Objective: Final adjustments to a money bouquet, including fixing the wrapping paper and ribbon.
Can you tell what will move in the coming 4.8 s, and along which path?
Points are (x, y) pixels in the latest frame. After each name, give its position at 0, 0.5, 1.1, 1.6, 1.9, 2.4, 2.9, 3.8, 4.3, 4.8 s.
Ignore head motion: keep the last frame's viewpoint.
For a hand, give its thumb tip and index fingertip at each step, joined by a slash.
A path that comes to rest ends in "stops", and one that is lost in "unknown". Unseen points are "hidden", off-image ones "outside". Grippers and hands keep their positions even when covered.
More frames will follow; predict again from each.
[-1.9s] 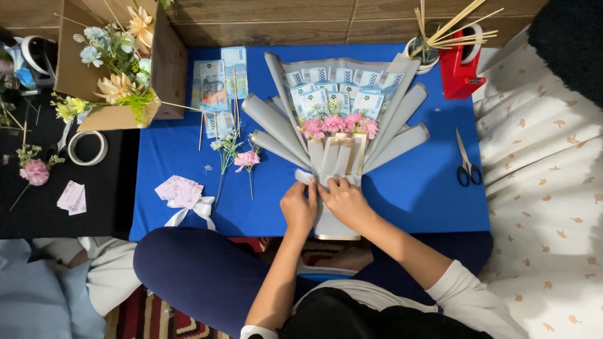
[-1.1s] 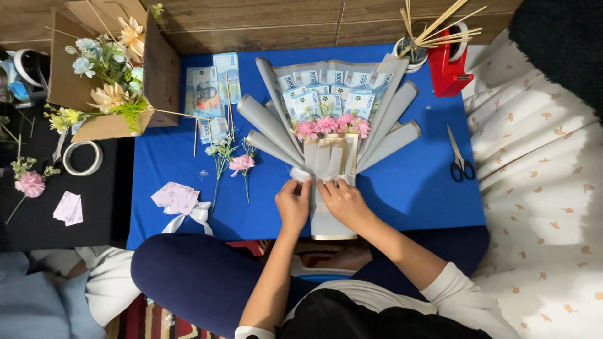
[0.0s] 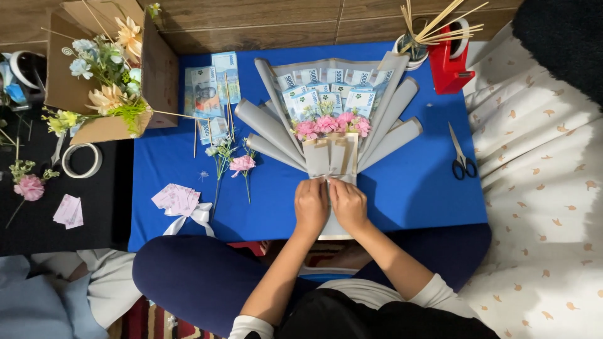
white ribbon strip: (327, 178) (327, 177) (330, 178) (329, 179) (332, 177) (332, 176) (332, 177) (338, 178) stops
right hand: (331, 183)/(329, 181) (328, 183)/(327, 184) (327, 195)/(329, 193) (339, 191)/(342, 183) (345, 185)/(348, 175) (342, 175)/(357, 163) (354, 174)/(354, 166) (472, 77)/(472, 70) (459, 63)/(466, 68) (463, 64)/(472, 68)

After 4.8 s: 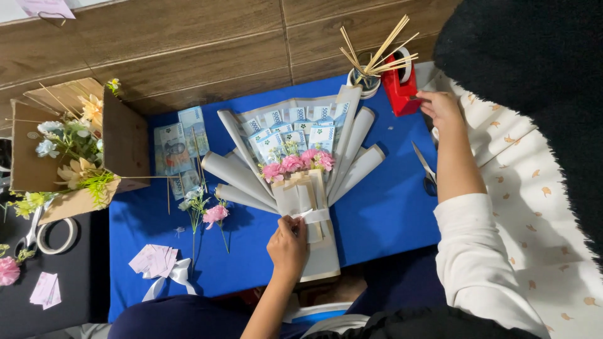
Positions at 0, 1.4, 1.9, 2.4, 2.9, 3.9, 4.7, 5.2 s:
piece of clear tape: hidden hidden hidden (418, 100) (426, 110) (330, 226) (322, 220) (322, 224)
right hand: (413, 90)/(423, 92) (416, 106)/(420, 96) (417, 98)/(420, 102) (411, 103)/(414, 109) (425, 108)/(421, 115) (327, 230)/(335, 222) (320, 224)/(327, 213) (322, 227)/(324, 224)

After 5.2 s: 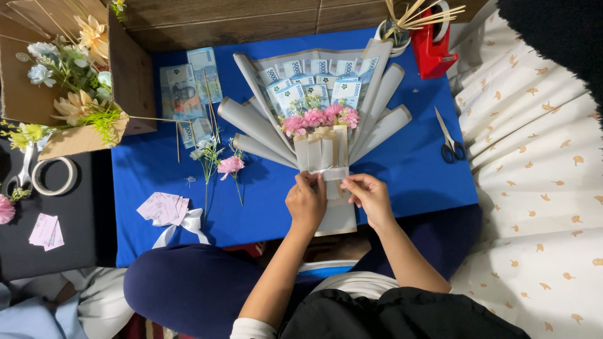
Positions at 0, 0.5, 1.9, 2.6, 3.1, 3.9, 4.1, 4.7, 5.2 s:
piece of clear tape: (343, 179) (342, 175) (329, 173) (326, 170) stops
right hand: (343, 181)/(344, 179) (341, 181)/(343, 178) (335, 182)/(335, 172) (331, 175)/(331, 164) (332, 179)/(331, 173) (330, 179)/(330, 170) stops

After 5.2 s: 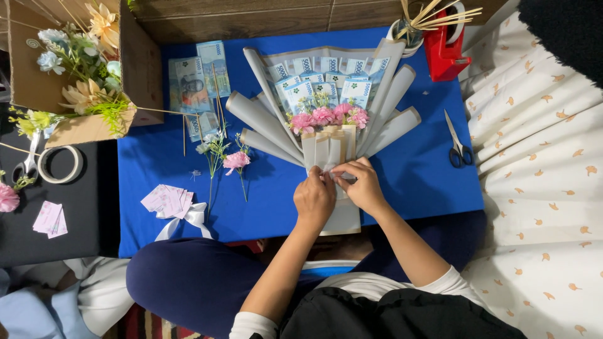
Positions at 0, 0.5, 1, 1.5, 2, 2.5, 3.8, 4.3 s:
left hand: (326, 175)/(320, 173) (325, 175)/(320, 172) (326, 174)/(321, 173) (326, 175)/(320, 172) (326, 175)/(320, 173) (331, 179)/(327, 174) (332, 193)/(333, 174) (331, 193)/(332, 175)
right hand: (336, 180)/(332, 173) (335, 178)/(336, 167) (335, 178)/(340, 157) (334, 176)/(338, 175) (335, 178)/(337, 170) (339, 169)/(340, 170) (338, 173)/(344, 173) (339, 178)/(343, 175)

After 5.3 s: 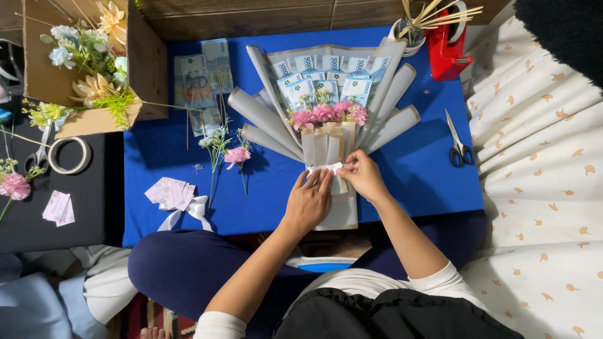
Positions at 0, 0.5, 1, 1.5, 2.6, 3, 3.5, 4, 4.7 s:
right hand: (340, 172)/(347, 162) (337, 170)/(350, 162) (338, 170)/(348, 163) (337, 170)/(352, 161) (345, 183)/(337, 175) (352, 185)/(339, 174) (346, 182)/(331, 169) (343, 172)/(352, 159) (339, 180)/(344, 172)

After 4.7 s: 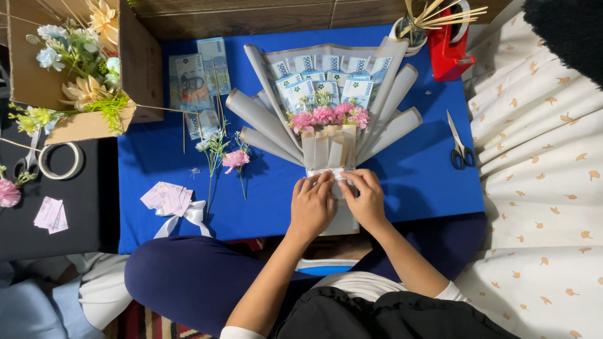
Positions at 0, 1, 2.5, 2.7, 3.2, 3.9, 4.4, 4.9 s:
money bouquet in grey wrapping paper: (328, 120) (329, 119) (345, 114) (345, 105) (338, 93) (336, 99) (334, 100) (330, 107)
white ribbon strip: (333, 173) (331, 173) hidden hidden hidden hidden hidden (328, 187)
left hand: (328, 191)/(333, 179) (325, 175)/(307, 170) (331, 199)/(315, 163) (333, 199)/(316, 163) (333, 195)/(322, 164) (332, 192)/(323, 165) (330, 193)/(321, 172) (331, 184)/(323, 174)
right hand: (338, 183)/(343, 176) (331, 172)/(352, 166) (339, 195)/(346, 165) (338, 194)/(345, 164) (334, 190)/(341, 160) (332, 189)/(342, 156) (327, 192)/(341, 158) (329, 192)/(341, 162)

